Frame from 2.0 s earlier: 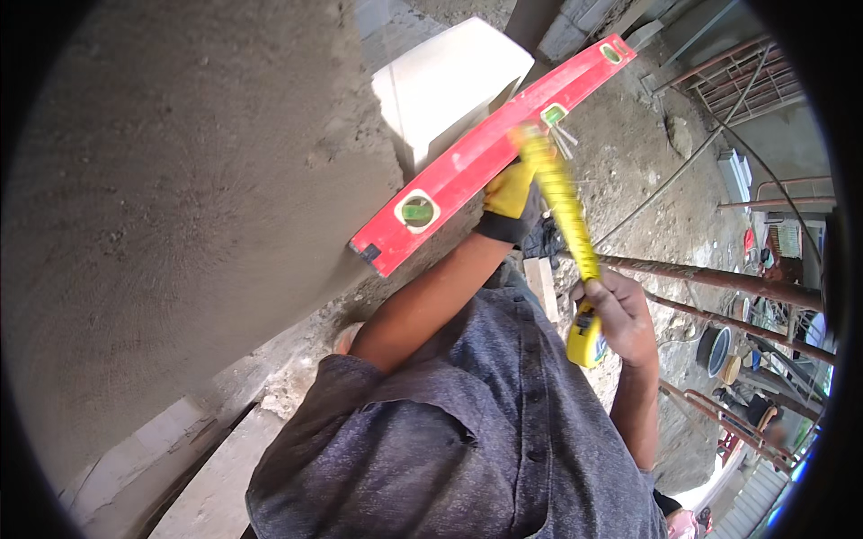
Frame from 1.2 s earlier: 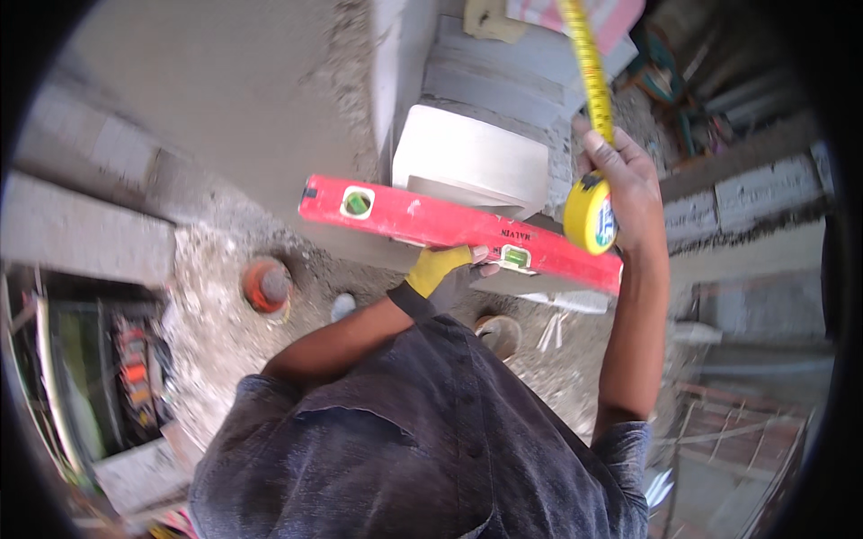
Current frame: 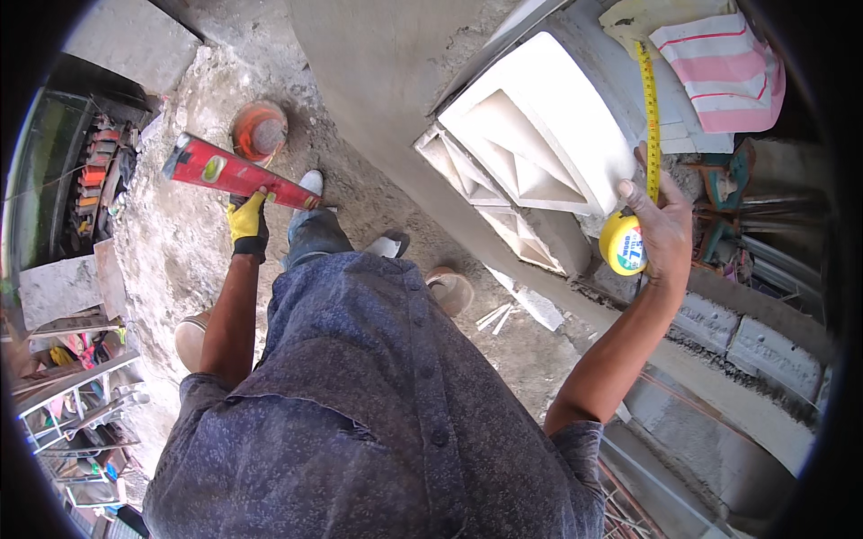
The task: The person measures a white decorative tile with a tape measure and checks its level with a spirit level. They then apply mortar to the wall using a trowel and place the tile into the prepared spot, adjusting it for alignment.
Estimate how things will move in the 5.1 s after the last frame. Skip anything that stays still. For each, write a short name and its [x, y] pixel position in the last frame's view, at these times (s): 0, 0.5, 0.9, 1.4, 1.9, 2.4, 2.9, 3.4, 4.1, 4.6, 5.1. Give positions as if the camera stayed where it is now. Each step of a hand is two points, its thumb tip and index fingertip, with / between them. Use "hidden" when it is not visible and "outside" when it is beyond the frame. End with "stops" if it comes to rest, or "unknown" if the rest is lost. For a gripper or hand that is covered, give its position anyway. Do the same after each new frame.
red spirit level: [247, 177] [352, 100] [372, 67] [382, 78] [376, 65] [371, 65] [371, 65] [354, 73] [393, 136] [469, 174] [467, 180]
left hand: [263, 188]/[255, 179] [380, 167]/[373, 146] [417, 139]/[414, 119] [432, 128]/[426, 110] [436, 122]/[416, 102] [431, 120]/[408, 96] [436, 120]/[406, 95] [440, 122]/[419, 109] [458, 186]/[441, 130] [515, 220]/[512, 202] [514, 235]/[507, 207]
right hand: [620, 182]/[641, 154] [612, 182]/[624, 163] [613, 183]/[615, 158] [612, 190]/[629, 162] [607, 198]/[629, 160] [607, 194]/[629, 160] [606, 195]/[626, 158] [607, 209]/[633, 159] [620, 184]/[621, 163] [648, 201]/[641, 178] [661, 202]/[647, 189]

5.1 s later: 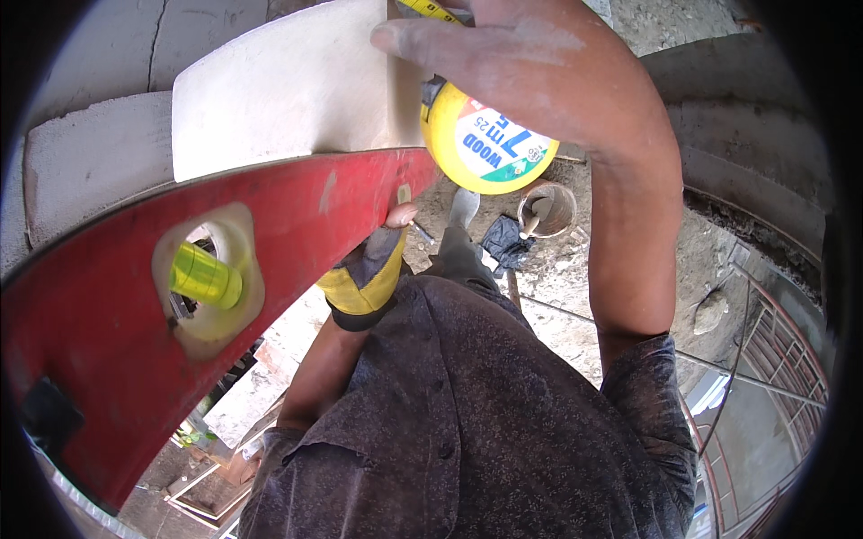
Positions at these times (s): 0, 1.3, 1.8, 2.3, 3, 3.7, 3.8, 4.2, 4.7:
red spirit level: [290, 236] [295, 266] [273, 293] [349, 239] [342, 189] [346, 196] [346, 195] [351, 197] [281, 243]
yellow tape measure: [491, 137] [485, 139] [486, 113] [436, 486] [360, 425] [394, 416] [397, 416] [376, 441] [499, 106]
left hand: [409, 209]/[380, 186] [409, 224]/[377, 185] [258, 310]/[248, 299] [338, 257]/[352, 240] [349, 221]/[374, 205] [360, 233]/[373, 194] [358, 229]/[372, 192] [365, 236]/[382, 206] [293, 275]/[300, 263]
right hand: [405, 17]/[405, 13] [396, 47]/[389, 10] [386, 14]/outside [466, 490]/[455, 416] [384, 394]/[387, 374] [427, 362]/[438, 354] [424, 362]/[438, 353] [410, 415]/[412, 385] outside

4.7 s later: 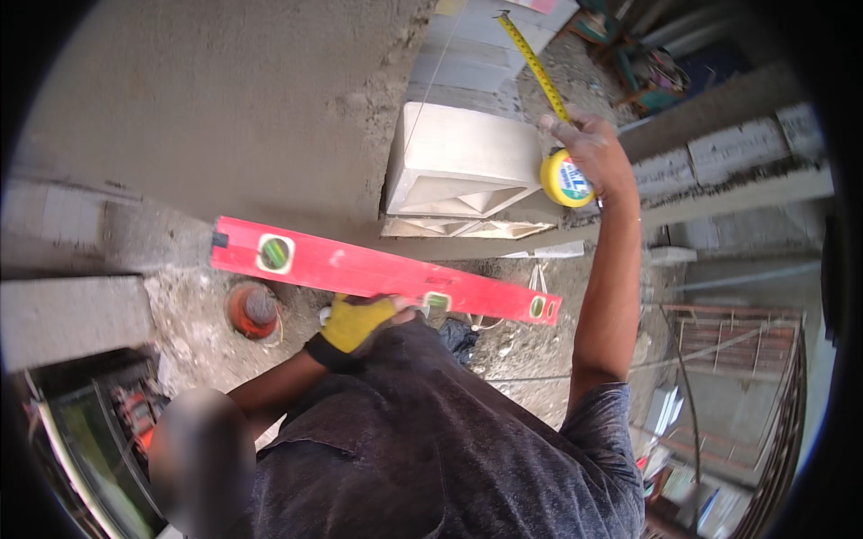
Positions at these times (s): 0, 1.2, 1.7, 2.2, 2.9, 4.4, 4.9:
red spirit level: [391, 276] [404, 291] [435, 252] [443, 225] [485, 205] [490, 179] [508, 211]
left hand: [404, 303]/[408, 294] [422, 283]/[418, 274] [442, 251]/[434, 241] [446, 230]/[435, 220] [420, 252]/[419, 239] [463, 276]/[435, 252] [435, 298]/[417, 291]
right hand: [547, 121]/[550, 124] [523, 139]/[510, 117] [524, 151]/[506, 124] [524, 145]/[506, 122] [523, 147]/[513, 129] [537, 145]/[520, 129] [526, 140]/[522, 136]

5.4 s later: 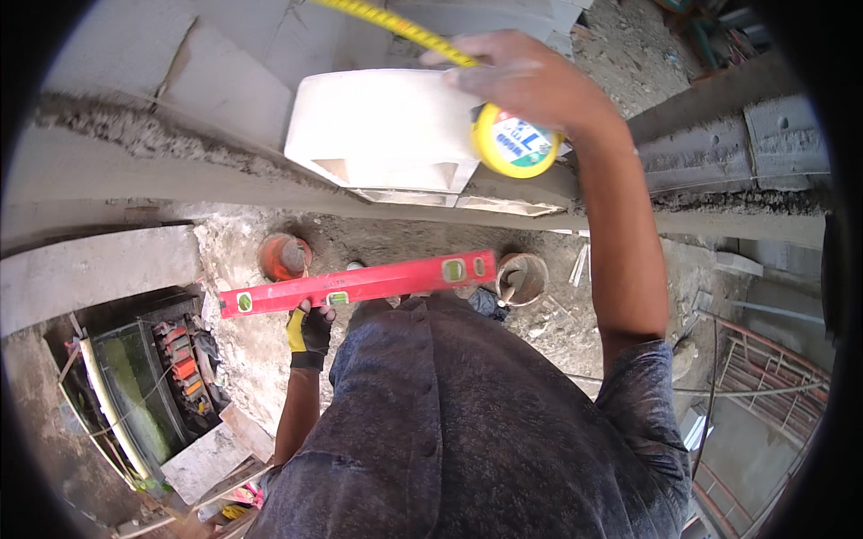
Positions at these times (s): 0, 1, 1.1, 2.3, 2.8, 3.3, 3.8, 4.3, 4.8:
red spirit level: [357, 284] [311, 259] [312, 259] [328, 235] stops
yellow tape measure: [516, 139] [407, 355] [405, 351] [379, 261] [385, 264] [386, 355] [409, 333] [396, 342] [397, 249]
left hand: [303, 301]/[307, 295] [327, 263]/[325, 260] [329, 264]/[328, 260] [336, 331]/[328, 314] [330, 326]/[325, 317] [373, 336]/[380, 338] [412, 304]/[422, 312] [408, 304]/[409, 299] [363, 216]/[375, 223]
right hand: [453, 77]/[441, 60] [416, 347]/[416, 343] [414, 345]/[415, 340] [367, 268]/[386, 254] [378, 275]/[390, 259] [381, 363]/[388, 340] [437, 287]/[441, 284] [416, 283]/[412, 273] [518, 10]/[504, 4]

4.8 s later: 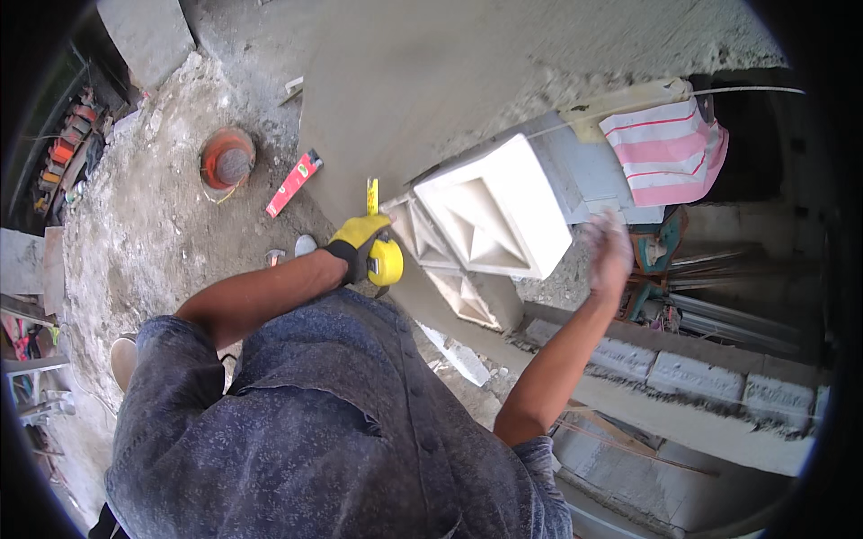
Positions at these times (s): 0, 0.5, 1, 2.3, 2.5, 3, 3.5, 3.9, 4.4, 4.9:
yellow tape measure: [384, 261] [434, 264] [460, 272] [463, 273] [463, 273] [463, 273] [461, 275] [455, 293] [459, 301] [429, 276]
left hand: [389, 216]/[387, 228] [425, 239]/[417, 238] [450, 242]/[437, 244] [457, 242]/[440, 247] [458, 240]/[439, 246] [459, 241]/[440, 245] [453, 244]/[440, 249] [450, 262]/[448, 264] [455, 268]/[452, 269] [422, 246]/[418, 245]

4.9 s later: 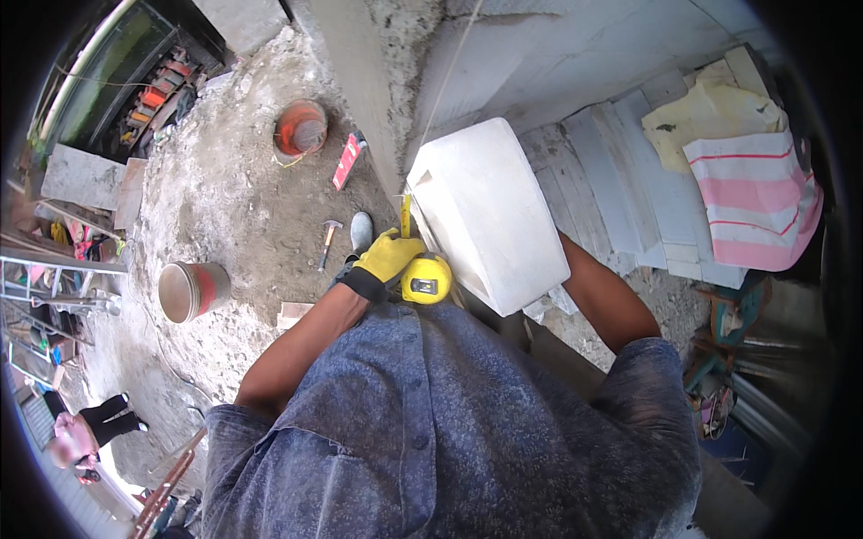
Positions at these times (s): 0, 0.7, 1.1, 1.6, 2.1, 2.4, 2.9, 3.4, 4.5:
yellow tape measure: [426, 279] [434, 273] [435, 274] [327, 272] [291, 256] [251, 228] [298, 296] [400, 301] [427, 313]
left hand: [423, 244]/[425, 243] [426, 242]/[428, 241] [426, 241]/[427, 238] [291, 230]/[315, 225] [306, 231]/[307, 229] [277, 200]/[283, 211] [327, 294]/[332, 293] [434, 293]/[436, 298] [442, 301]/[464, 290]

